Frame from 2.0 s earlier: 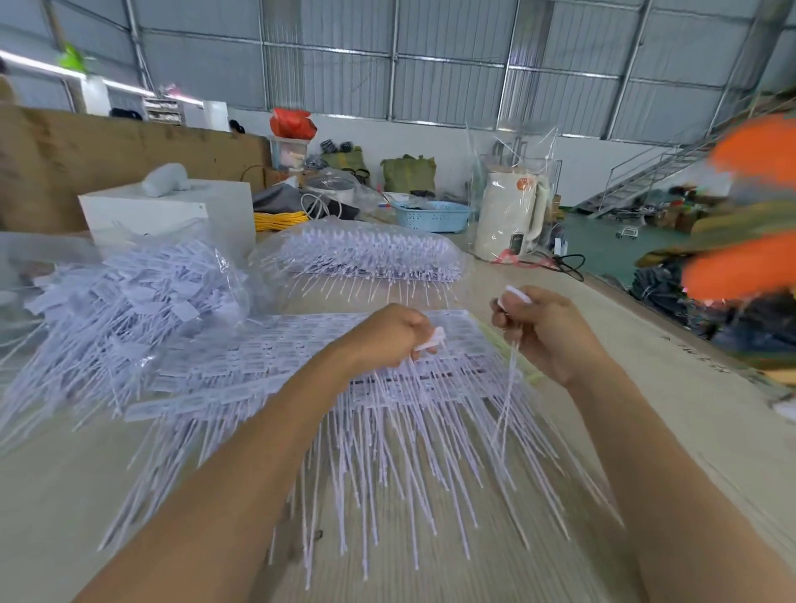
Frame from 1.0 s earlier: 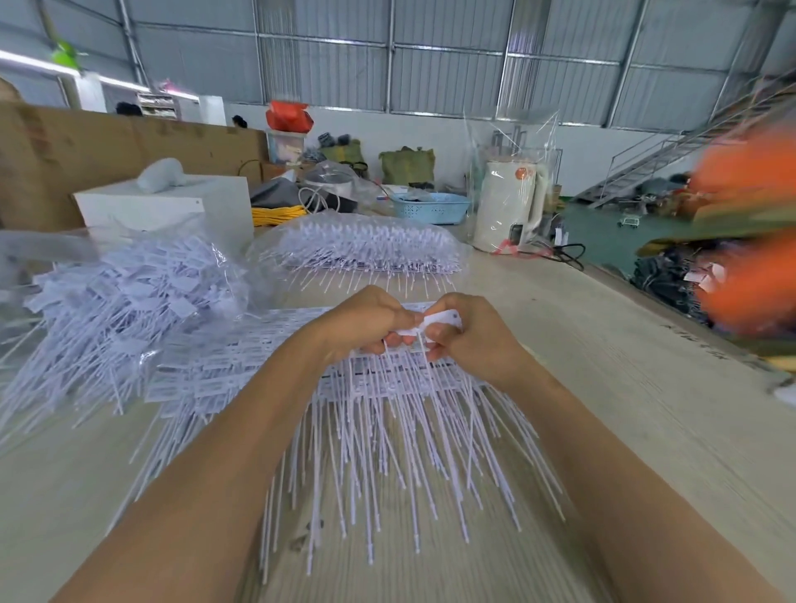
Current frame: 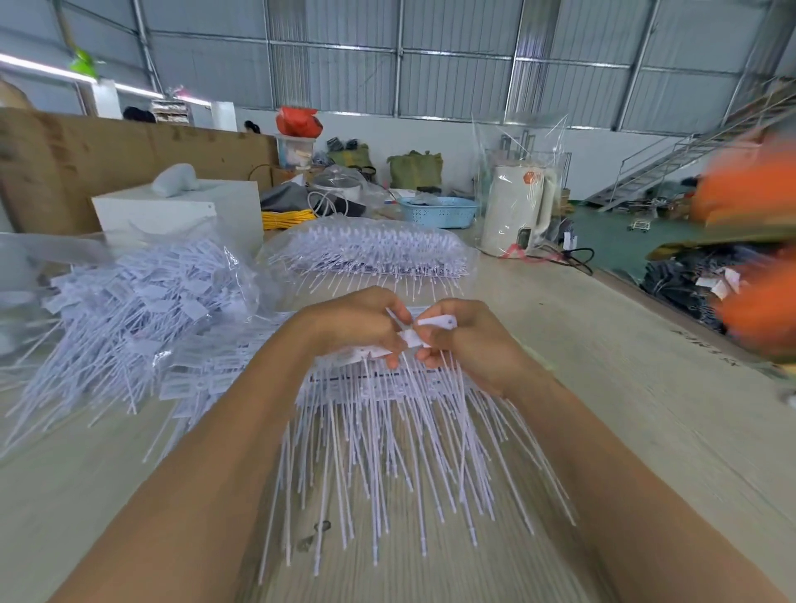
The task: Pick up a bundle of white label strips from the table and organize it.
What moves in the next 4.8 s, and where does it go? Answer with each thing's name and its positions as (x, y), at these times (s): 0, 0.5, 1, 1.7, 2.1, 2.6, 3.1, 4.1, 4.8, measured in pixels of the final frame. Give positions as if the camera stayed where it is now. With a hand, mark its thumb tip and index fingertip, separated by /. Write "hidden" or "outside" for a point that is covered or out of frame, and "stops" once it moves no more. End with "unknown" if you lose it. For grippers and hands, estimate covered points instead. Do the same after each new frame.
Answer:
bundle of white label strips: (420, 336) (416, 333) (422, 315) (421, 337) (424, 331) (427, 307) (432, 332) (433, 308) (478, 327)
left hand: (400, 348)/(411, 336) (399, 325)/(401, 349) (411, 304)/(407, 321) (394, 348)/(430, 330) (402, 336)/(403, 357) (406, 310)/(397, 323) (400, 340)/(421, 349) (411, 310)/(396, 326) (455, 296)/(455, 328)
right hand: (419, 331)/(418, 331) (418, 337)/(412, 332) (435, 308)/(428, 305) (426, 330)/(423, 331) (421, 325)/(423, 317) (434, 301)/(427, 299) (433, 320)/(429, 318) (435, 304)/(430, 299) (462, 279)/(467, 277)

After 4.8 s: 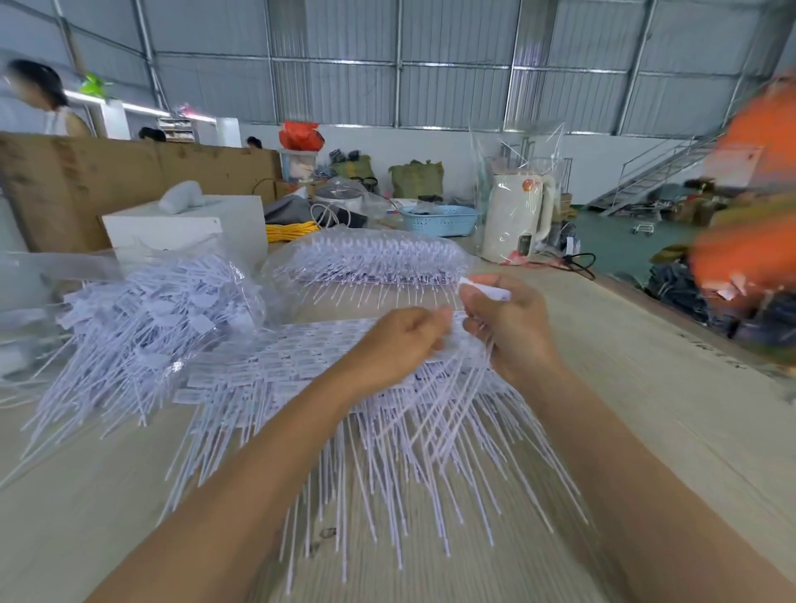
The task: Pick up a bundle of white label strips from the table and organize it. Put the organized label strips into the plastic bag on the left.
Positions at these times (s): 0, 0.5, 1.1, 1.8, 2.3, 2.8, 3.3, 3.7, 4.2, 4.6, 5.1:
bundle of white label strips: (478, 336) (253, 329) (105, 300) hidden hidden hidden hidden hidden hidden hidden hidden
bundle of white label strips: hidden hidden hidden (342, 383) (407, 382) (412, 353) (422, 344) (427, 328) (418, 346) (415, 336) (417, 336)
left hand: (454, 305)/(455, 336) (232, 353)/(234, 365) (82, 316)/(91, 314) (267, 303)/(252, 285) (405, 384)/(386, 377) (427, 353)/(417, 336) (413, 326)/(410, 357) (418, 319)/(415, 343) (401, 342)/(413, 352) (413, 342)/(402, 355) (409, 334)/(403, 354)
right hand: (461, 288)/(465, 287) (243, 286)/(242, 293) (134, 377)/(111, 354) (407, 331)/(402, 322) (447, 359)/(438, 357) (421, 342)/(416, 345) (424, 343)/(424, 346) (430, 326)/(430, 332) (404, 346)/(409, 350) (416, 333)/(418, 334) (422, 337)/(423, 341)

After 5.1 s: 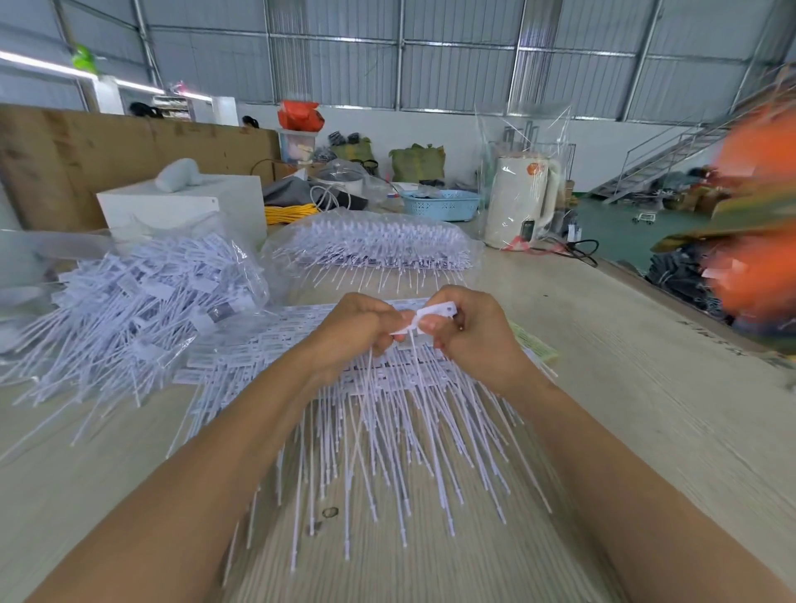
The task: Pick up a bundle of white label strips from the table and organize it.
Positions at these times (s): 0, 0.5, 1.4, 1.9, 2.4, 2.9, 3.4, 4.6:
bundle of white label strips: (420, 318) (415, 335) (419, 325) (562, 265) (427, 322) (434, 328) (422, 308) (377, 278)
left hand: (412, 316)/(406, 336) (385, 338)/(417, 343) (407, 308)/(396, 331) (385, 289)/(368, 313) (408, 293)/(411, 324) (419, 283)/(428, 323) (438, 322)/(438, 330) (378, 287)/(392, 305)
right hand: (425, 320)/(426, 324) (443, 305)/(444, 304) (416, 328)/(416, 328) (552, 259)/(552, 253) (413, 312)/(409, 309) (415, 311)/(421, 310) (418, 270)/(420, 273) (374, 245)/(365, 246)

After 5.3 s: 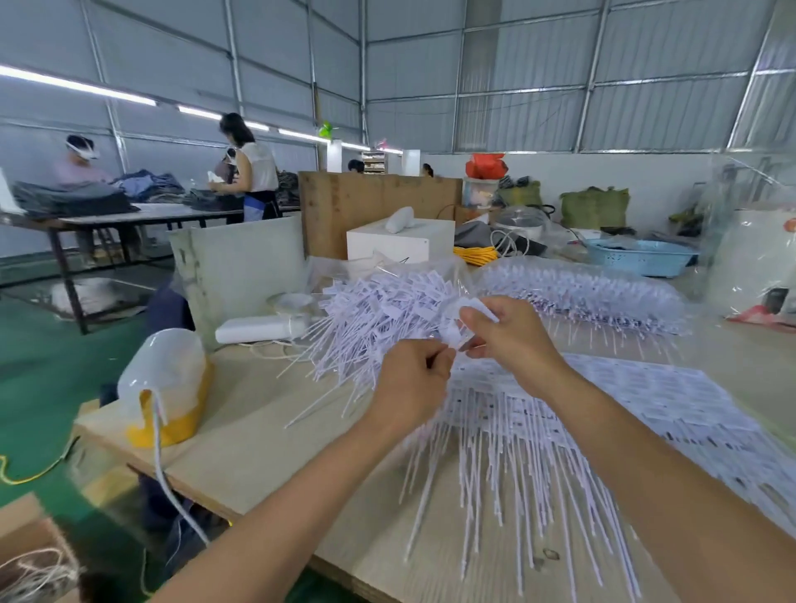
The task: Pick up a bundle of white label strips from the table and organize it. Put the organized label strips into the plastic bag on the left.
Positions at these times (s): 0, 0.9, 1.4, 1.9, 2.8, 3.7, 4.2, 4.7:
bundle of white label strips: hidden hidden (595, 406) (670, 438) (646, 408) (590, 386) (583, 408) (581, 401)
left hand: (448, 347)/(439, 379) (437, 319)/(433, 304) (579, 393)/(561, 363) (672, 448)/(640, 421) (631, 418)/(605, 394) (514, 378)/(481, 372) (739, 396)/(706, 419) (725, 377)/(707, 405)
right hand: (464, 312)/(463, 322) (545, 353)/(537, 349) (660, 389)/(650, 391) (702, 438)/(714, 426) (769, 432)/(754, 423) (761, 399)/(740, 388) (733, 390)/(728, 402) (738, 394)/(727, 400)

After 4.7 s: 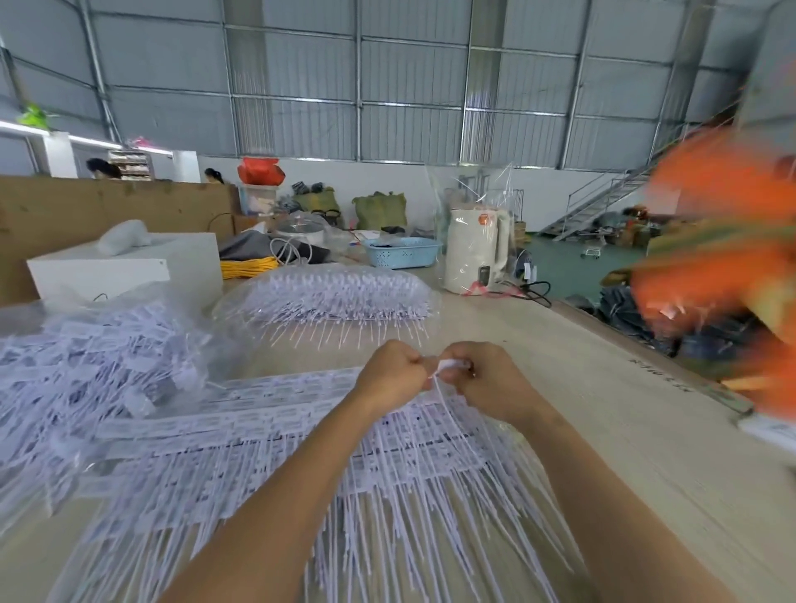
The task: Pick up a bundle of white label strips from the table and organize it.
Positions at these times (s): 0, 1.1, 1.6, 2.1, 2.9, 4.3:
bundle of white label strips: (331, 416) (400, 390) (402, 392) (406, 391) (405, 390) (399, 403)
left hand: (438, 356)/(429, 386) (421, 395)/(408, 372) (408, 377)/(401, 402) (403, 385)/(418, 404) (405, 389)/(396, 417) (392, 398)/(394, 388)
right hand: (448, 369)/(441, 377) (423, 367)/(417, 371) (429, 378)/(423, 377) (516, 314)/(515, 308) (415, 367)/(414, 375) (381, 378)/(386, 390)

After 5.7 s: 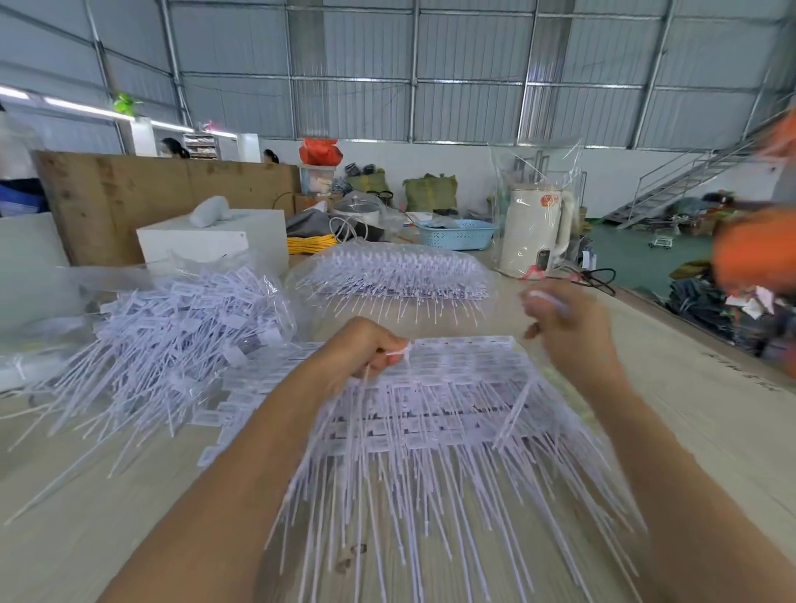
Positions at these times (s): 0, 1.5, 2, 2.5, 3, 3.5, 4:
bundle of white label strips: (396, 356) (434, 364) (406, 370) (435, 364) (440, 360) (442, 359) (546, 349)
left hand: (409, 345)/(400, 359) (428, 354)/(430, 370) (409, 358)/(414, 372) (424, 370)/(438, 373) (430, 364)/(421, 374) (432, 348)/(419, 372) (404, 348)/(412, 365)
right hand: (523, 301)/(511, 295) (434, 359)/(444, 366) (531, 292)/(529, 301) (431, 347)/(436, 359) (432, 348)/(443, 355) (433, 353)/(437, 359) (561, 288)/(559, 292)

